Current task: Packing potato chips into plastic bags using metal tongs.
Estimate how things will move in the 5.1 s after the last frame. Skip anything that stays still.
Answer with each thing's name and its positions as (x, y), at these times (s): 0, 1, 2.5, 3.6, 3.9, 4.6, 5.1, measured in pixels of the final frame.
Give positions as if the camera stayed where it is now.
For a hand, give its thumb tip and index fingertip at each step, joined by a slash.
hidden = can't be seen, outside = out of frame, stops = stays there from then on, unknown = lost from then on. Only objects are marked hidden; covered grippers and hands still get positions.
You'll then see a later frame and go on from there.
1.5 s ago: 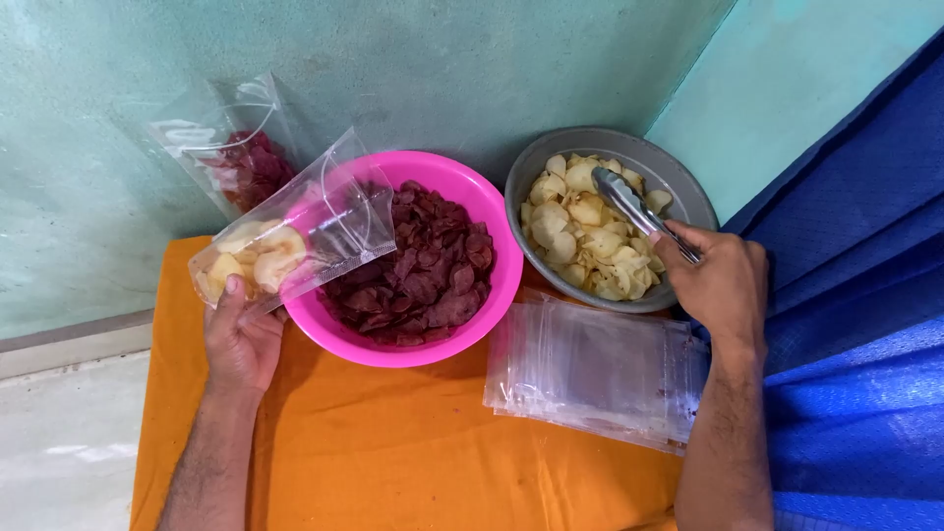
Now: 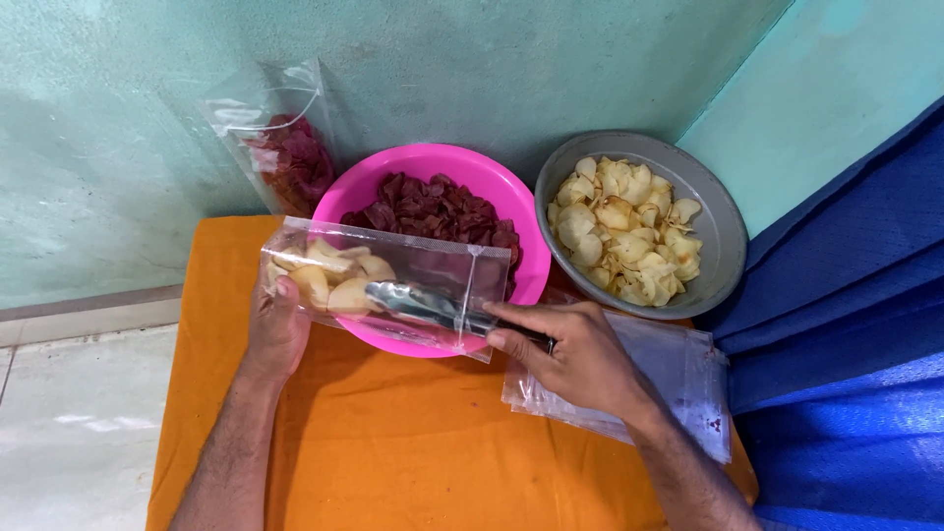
clear zip bag of yellow chips: (383, 285) (339, 242) (322, 233) (324, 235) (332, 237) (370, 269) (366, 273)
metal tongs: (457, 316) (568, 233) (684, 211) (706, 236) (626, 215) (465, 287) (421, 294)
yellow potato chip: hidden hidden hidden hidden (560, 174) (365, 265) hidden
left hand: (284, 278)/(299, 223) (278, 258)/(261, 221) (232, 250)/(273, 216) (233, 248)/(267, 215) (241, 250)/(270, 214) (282, 272)/(271, 220) (317, 294)/(277, 223)
right hand: (498, 338)/(484, 310) (609, 279)/(612, 242) (678, 242)/(716, 225) (715, 259)/(739, 239) (665, 271)/(671, 245) (501, 308)/(496, 283) (453, 308)/(444, 284)

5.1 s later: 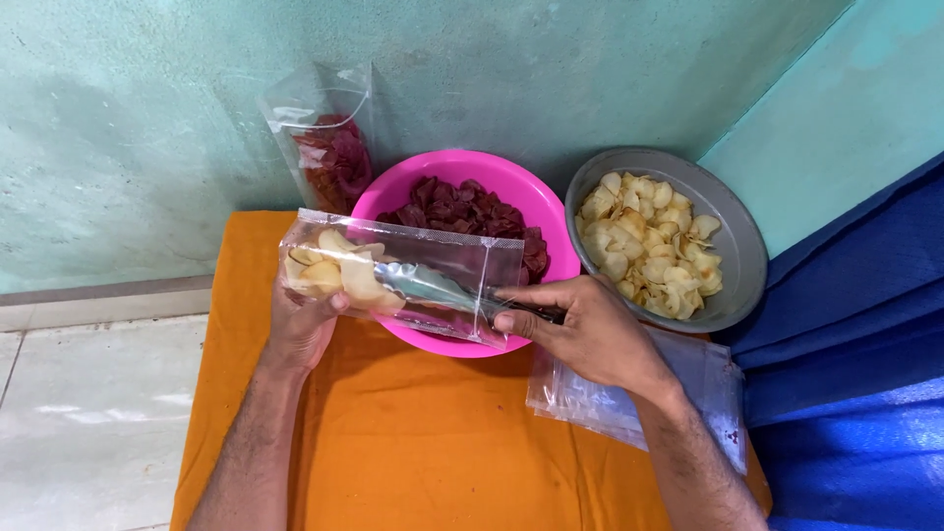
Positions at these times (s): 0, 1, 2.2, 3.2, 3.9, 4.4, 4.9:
clear zip bag of yellow chips: (401, 276) (359, 230) stops
metal tongs: (465, 298) (704, 188) (716, 234) (673, 264) (674, 232) (697, 241) (688, 254)
left hand: (355, 294)/(317, 223) (269, 256)/(309, 220) (270, 246)/(310, 218) (264, 238)/(294, 216) (263, 239)/(297, 219) (265, 247)/(310, 221) (267, 247)/(306, 216)
right hand: (496, 313)/(486, 289) (719, 227)/(731, 219) (708, 262)/(750, 245) (684, 286)/(702, 265) (676, 260)/(709, 226) (698, 271)/(733, 250) (705, 276)/(722, 250)

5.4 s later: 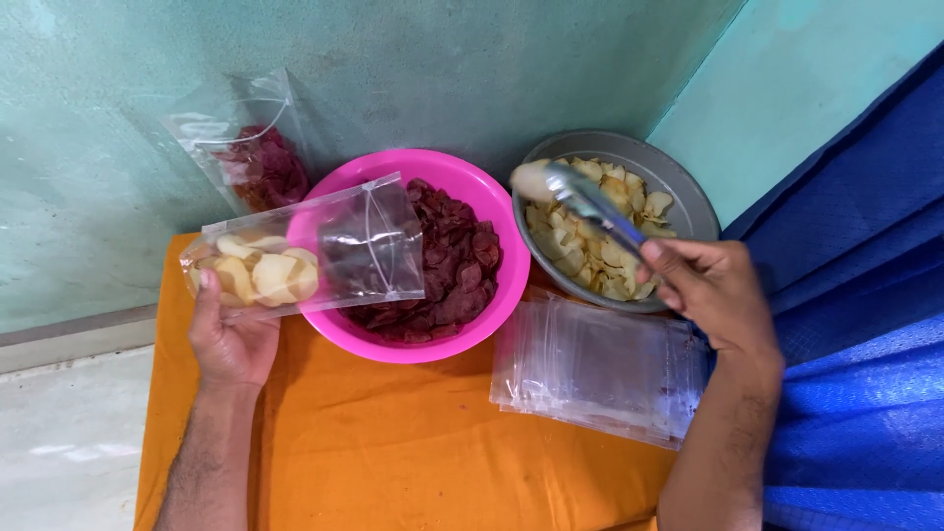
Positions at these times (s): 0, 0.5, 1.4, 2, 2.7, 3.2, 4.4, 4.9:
clear zip bag of yellow chips: (307, 254) (333, 262) (358, 296) (327, 282) (293, 239) (296, 249) stops
metal tongs: (602, 212) (494, 268) (417, 322) (489, 289) (661, 220) (638, 229) (648, 230) (658, 213)
yellow potato chip: (533, 180) (411, 249) (320, 310) hidden hidden hidden hidden hidden
left hand: (206, 273)/(242, 231) (231, 274)/(234, 229) (310, 325)/(262, 251) (290, 307)/(233, 248) (199, 285)/(229, 252) (192, 273)/(230, 242) (196, 264)/(236, 244) (196, 265)/(229, 240)
right hand: (644, 252)/(633, 244) (548, 288)/(528, 280) (455, 339)/(457, 331) (539, 315)/(530, 287) (663, 251)/(693, 227) (640, 261)/(664, 242) (652, 257)/(687, 222) (661, 246)/(680, 217)

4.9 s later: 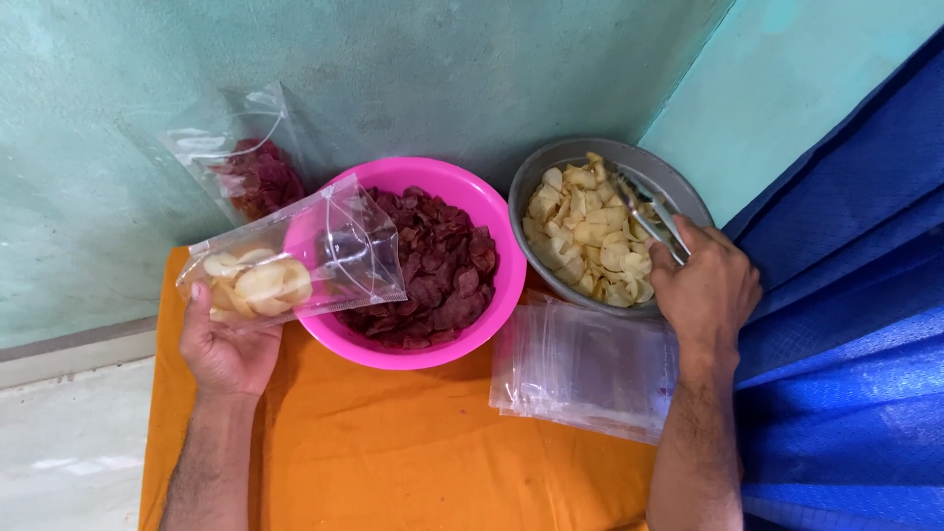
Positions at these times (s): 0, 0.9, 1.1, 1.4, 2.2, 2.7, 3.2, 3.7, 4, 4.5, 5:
clear zip bag of yellow chips: (295, 258) (324, 270) (335, 282) (345, 286) (305, 264) (293, 256) (294, 255) (298, 254) (299, 256) (311, 256) (342, 283)
metal tongs: (652, 214) (487, 279) (477, 293) (424, 298) (552, 258) (652, 220) (633, 217) (634, 216) (634, 215) (518, 244) (433, 283)
yellow potato chip: (596, 165) (377, 256) (369, 273) (321, 280) (344, 276) (325, 264) (326, 266) (330, 266) (333, 267) (347, 266) hidden
yellow potato chip: hidden hidden hidden hidden hidden hidden hidden (579, 171) (573, 153) (426, 217) (348, 274)
left hand: (196, 276)/(228, 251) (238, 284)/(228, 250) (251, 289)/(238, 253) (261, 290)/(243, 250) (230, 286)/(225, 249) (216, 282)/(231, 247) (215, 282)/(230, 245) (214, 281)/(230, 247) (221, 281)/(229, 248) (232, 283)/(226, 250) (273, 297)/(243, 250)
right hand: (656, 247)/(674, 218) (511, 314)/(511, 274) (495, 324)/(495, 286) (466, 321)/(457, 290) (566, 300)/(576, 241) (657, 240)/(677, 215) (639, 252)/(666, 213) (643, 243)/(658, 218) (645, 241)/(661, 216) (558, 275)/(561, 247) (486, 306)/(476, 284)

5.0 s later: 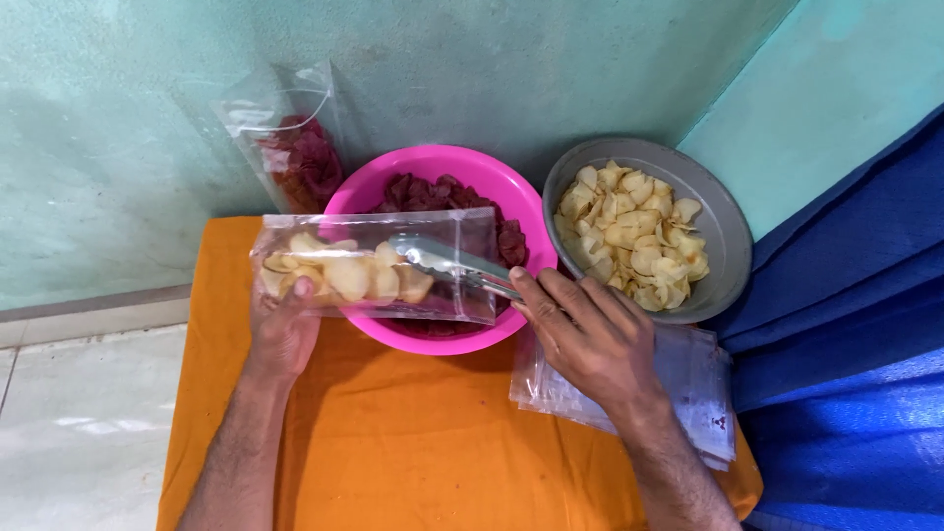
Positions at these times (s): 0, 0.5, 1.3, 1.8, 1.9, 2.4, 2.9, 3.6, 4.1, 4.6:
clear zip bag of yellow chips: (376, 264) (375, 263) (348, 247) (302, 204) (308, 214) (272, 202) (275, 210) (323, 221) (335, 230) (221, 211)
metal tongs: (472, 270) (477, 273) (561, 262) (646, 198) (638, 201) (622, 205) (624, 207) (654, 205) (634, 216) (660, 203)
left hand: (311, 272)/(283, 224) (304, 271)/(280, 228) (269, 258)/(266, 226) (218, 257)/(261, 220) (239, 253)/(270, 226) (193, 256)/(248, 222) (201, 267)/(246, 239) (240, 241)/(268, 234) (279, 265)/(267, 228) (187, 263)/(240, 235)
right hand: (523, 297)/(516, 274) (520, 303)/(519, 264) (577, 314)/(588, 253) (636, 229)/(668, 209) (631, 232)/(660, 212) (615, 238)/(649, 218) (616, 237)/(652, 217) (651, 226)/(686, 213) (631, 246)/(663, 225) (649, 235)/(684, 208)

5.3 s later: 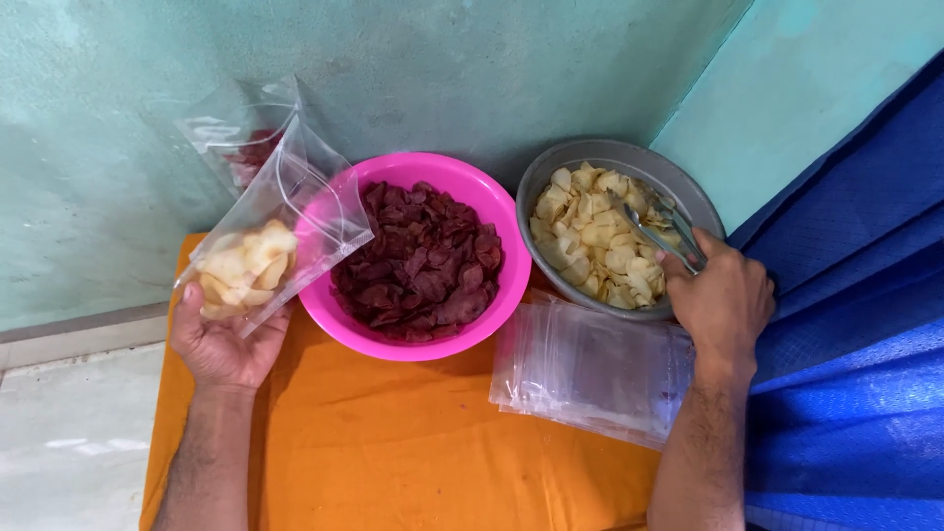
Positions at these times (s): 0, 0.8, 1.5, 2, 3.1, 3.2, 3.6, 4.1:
clear zip bag of yellow chips: (276, 229) (287, 234) (296, 232) (331, 252) (351, 284) (351, 283) (327, 263) (279, 235)
metal tongs: (659, 230) (672, 233) (666, 226) (518, 265) (429, 296) (433, 292) (524, 259) (642, 230)
yellow potato chip: hidden hidden (594, 171) (413, 224) hidden hidden hidden hidden
left hand: (195, 286)/(241, 234) (202, 283)/(245, 231) (208, 277)/(249, 233) (247, 282)/(262, 234) (279, 305)/(267, 243) (276, 304)/(266, 243) (254, 290)/(248, 234) (197, 272)/(252, 237)
right hand: (661, 256)/(691, 231) (676, 255)/(699, 234) (673, 251)/(696, 235) (555, 294)/(554, 262) (462, 321)/(453, 281) (467, 324)/(463, 275) (534, 304)/(547, 247) (646, 256)/(668, 240)

